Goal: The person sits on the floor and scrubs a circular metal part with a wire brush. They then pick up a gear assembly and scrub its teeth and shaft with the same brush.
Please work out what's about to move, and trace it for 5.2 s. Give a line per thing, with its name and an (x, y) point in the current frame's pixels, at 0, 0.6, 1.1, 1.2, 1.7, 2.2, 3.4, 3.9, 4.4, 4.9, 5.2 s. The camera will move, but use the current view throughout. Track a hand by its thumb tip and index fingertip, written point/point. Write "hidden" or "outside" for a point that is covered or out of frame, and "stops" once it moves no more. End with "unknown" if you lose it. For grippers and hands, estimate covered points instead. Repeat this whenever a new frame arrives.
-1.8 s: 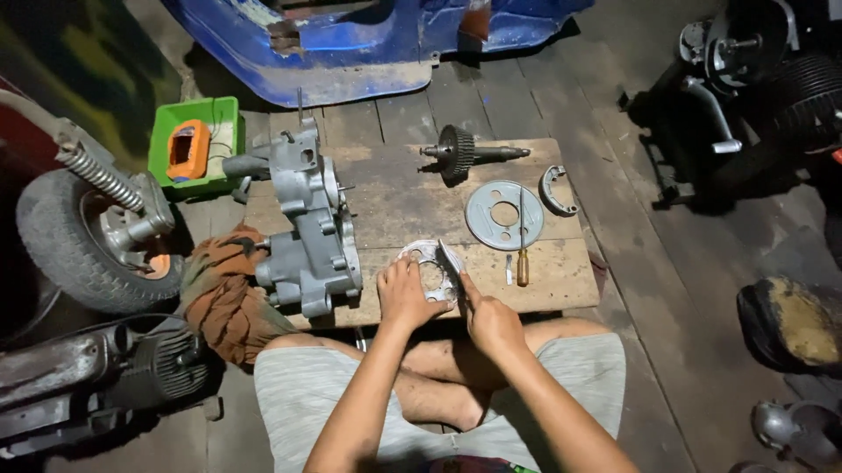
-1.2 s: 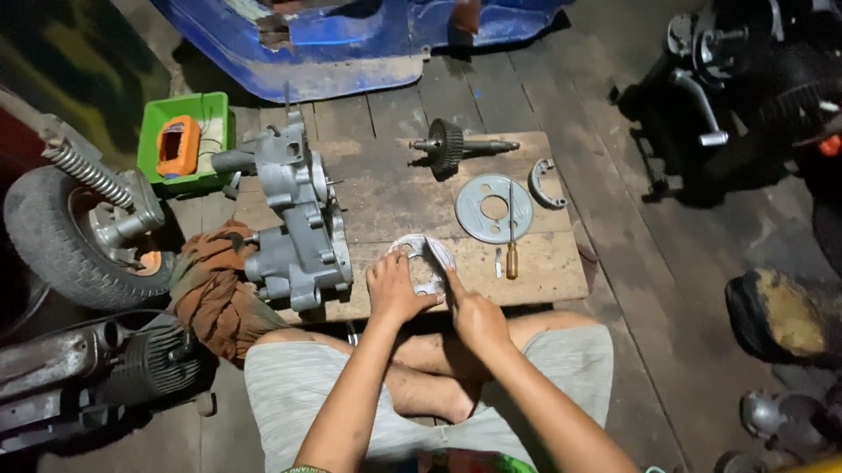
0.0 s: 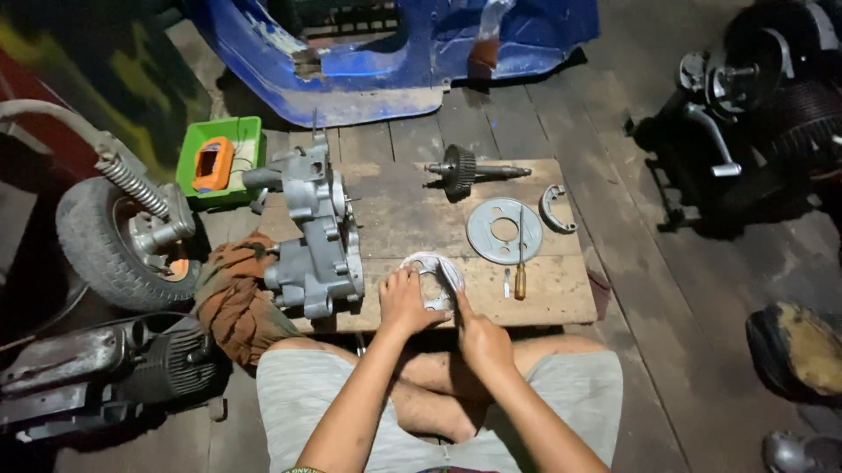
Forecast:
wire brush with red and white handle: (454, 286) (449, 276) (448, 272) (452, 282) (454, 277) (456, 278) (457, 286) (455, 286) (453, 285) (453, 282) (440, 257)
right hand: (467, 327)/(461, 292) (463, 311)/(458, 278) (459, 307)/(455, 272) (465, 316)/(458, 281) (467, 315)/(463, 281) (471, 314)/(465, 282) (471, 326)/(466, 292) (469, 317)/(463, 286) (466, 321)/(460, 286) (466, 320)/(460, 286) (452, 288)/(445, 257)

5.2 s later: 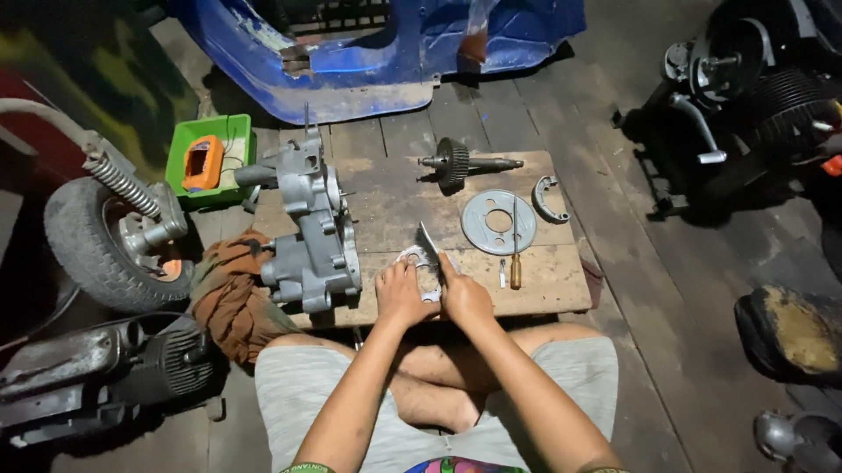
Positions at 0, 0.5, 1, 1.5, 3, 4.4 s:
wire brush with red and white handle: (437, 255) (437, 258) (477, 272) (484, 288) (458, 277) (453, 278)
left hand: (444, 307)/(411, 265) (441, 306)/(412, 267) (426, 287)/(408, 266) (421, 276)/(403, 259) (428, 261)/(423, 258) (427, 259)/(418, 253)
right hand: (449, 285)/(442, 255) (447, 289)/(443, 258) (479, 295)/(483, 266) (481, 310)/(486, 281) (462, 304)/(463, 273) (460, 310)/(460, 279)

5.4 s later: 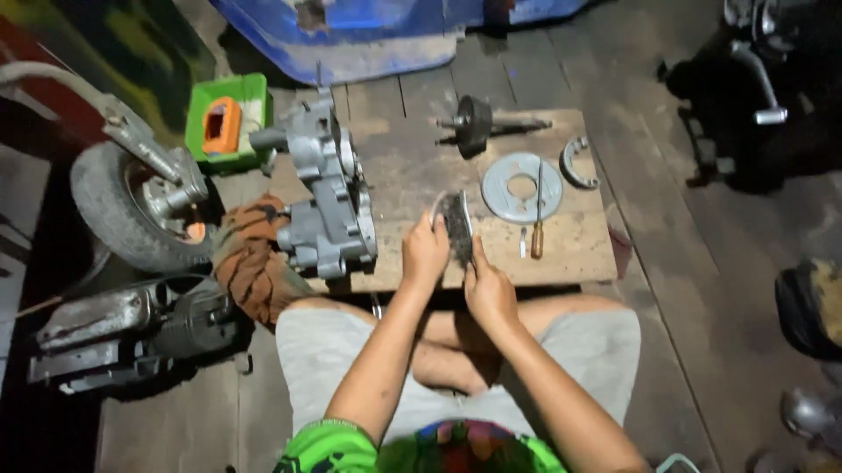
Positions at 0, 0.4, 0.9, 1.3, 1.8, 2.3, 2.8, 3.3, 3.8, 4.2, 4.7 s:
round silver metal plate with pinkish streaks: (445, 226) (421, 238) (433, 229) (435, 238) (422, 234) (424, 236) (440, 214) (443, 211) (446, 213) (438, 192) (438, 192)
wire brush with red and white handle: (467, 238) (534, 236) (550, 236) (482, 239) (557, 215) (552, 217) (547, 219) stops
dark steel gear assembly on shaft: (478, 124) (478, 124) (478, 124) (478, 124) (478, 124) (478, 124) (473, 129) (469, 137) (458, 169) (429, 201) (435, 225)
left hand: (438, 219)/(433, 215) (392, 235)/(399, 231) (400, 230)/(405, 225) (409, 235)/(415, 235) (399, 234)/(402, 228) (417, 241)/(392, 234) (428, 216)/(413, 215) (435, 215)/(408, 201) (431, 209)/(411, 201) (423, 210)/(394, 194) (445, 253)/(400, 207)
right hand: (472, 272)/(476, 238) (526, 245)/(531, 239) (541, 246)/(549, 243) (484, 261)/(497, 245) (554, 242)/(574, 225) (507, 172)/(520, 150) (489, 143)/(491, 123) (481, 140)/(482, 130) (483, 179)/(475, 162) (445, 206)/(445, 195) (454, 239)/(457, 230)

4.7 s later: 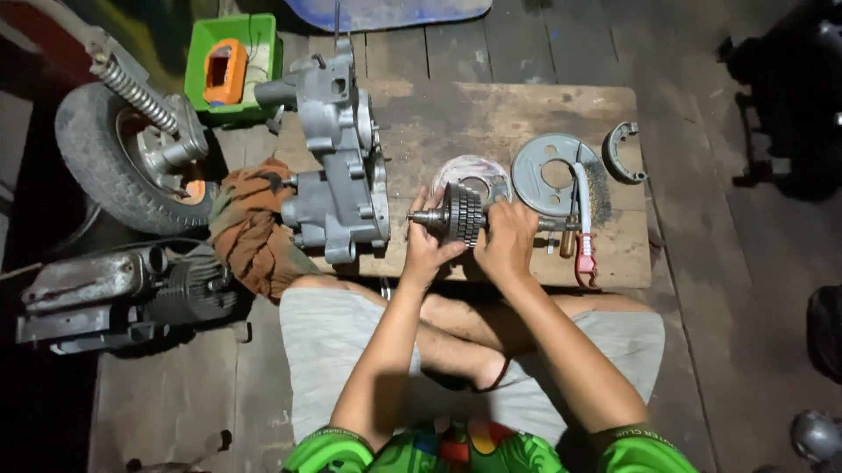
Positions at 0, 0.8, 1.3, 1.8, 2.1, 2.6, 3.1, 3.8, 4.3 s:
wire brush with red and white handle: (585, 219) (585, 219) (585, 219) (585, 219) (585, 219) (585, 219) (582, 218) (586, 214) (511, 230)
dark steel gear assembly on shaft: (464, 217) (470, 216) (464, 220) (441, 228) (443, 227) (440, 208) (461, 207) (484, 202) (493, 207)
left hand: (472, 248)/(424, 189) (477, 248)/(424, 193) (471, 252)/(426, 195) (414, 218)/(435, 212) (433, 215)/(443, 210) (432, 191)/(437, 189) (464, 188)/(466, 186) (475, 177)/(472, 177) (494, 183)/(486, 183)
right hand: (482, 232)/(488, 223) (495, 227)/(492, 212) (487, 233)/(488, 220) (449, 236)/(454, 239) (444, 243)/(452, 238) (450, 242)/(452, 229) (561, 250)/(602, 228) (576, 236)/(607, 231) (517, 223)/(512, 209)

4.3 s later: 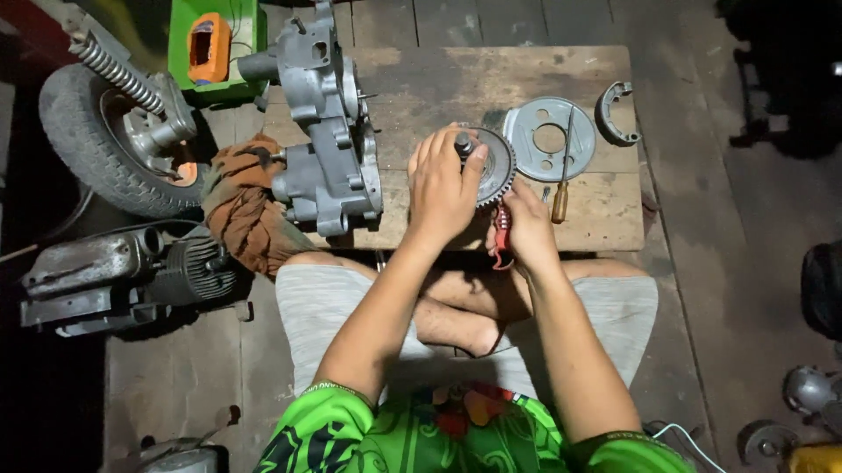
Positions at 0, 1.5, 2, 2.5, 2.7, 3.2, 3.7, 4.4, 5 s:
wire brush with red and white handle: (504, 197) (498, 228) (514, 226) (510, 240) (506, 238) (511, 237) (524, 234) (522, 234) (506, 237)
dark steel gear assembly on shaft: (479, 166) (478, 165) (491, 158) (495, 160) (494, 159) (492, 159) (507, 166) (495, 155) (485, 152)
left hand: (483, 146)/(476, 147) (478, 145)/(472, 146) (494, 140)/(480, 131) (504, 144)/(484, 135) (501, 142)/(482, 134) (498, 146)/(485, 128) (520, 163)/(503, 143) (498, 141)/(483, 124) (477, 142)/(473, 117)
right hand: (511, 190)/(505, 177) (491, 241)/(501, 202) (496, 240)/(510, 195) (494, 249)/(506, 210) (493, 248)/(501, 212) (493, 250)/(502, 215) (509, 242)/(515, 211) (518, 234)/(518, 198) (501, 247)/(509, 207)

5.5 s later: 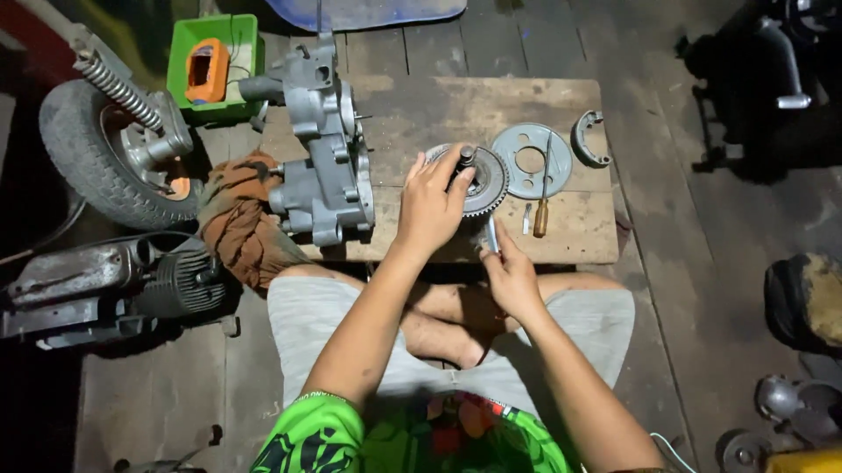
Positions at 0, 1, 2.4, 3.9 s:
wire brush with red and white handle: (493, 243) (496, 246) (454, 233) (455, 239)
dark steel gear assembly on shaft: (475, 180) (477, 187) (390, 195) (408, 199)
left hand: (469, 174)/(464, 149) (476, 181)/(474, 158) (364, 185)/(369, 171) (390, 185)/(403, 178)
right hand: (482, 251)/(490, 215) (492, 260)/(497, 227) (459, 268)/(463, 228) (454, 272)/(458, 229)

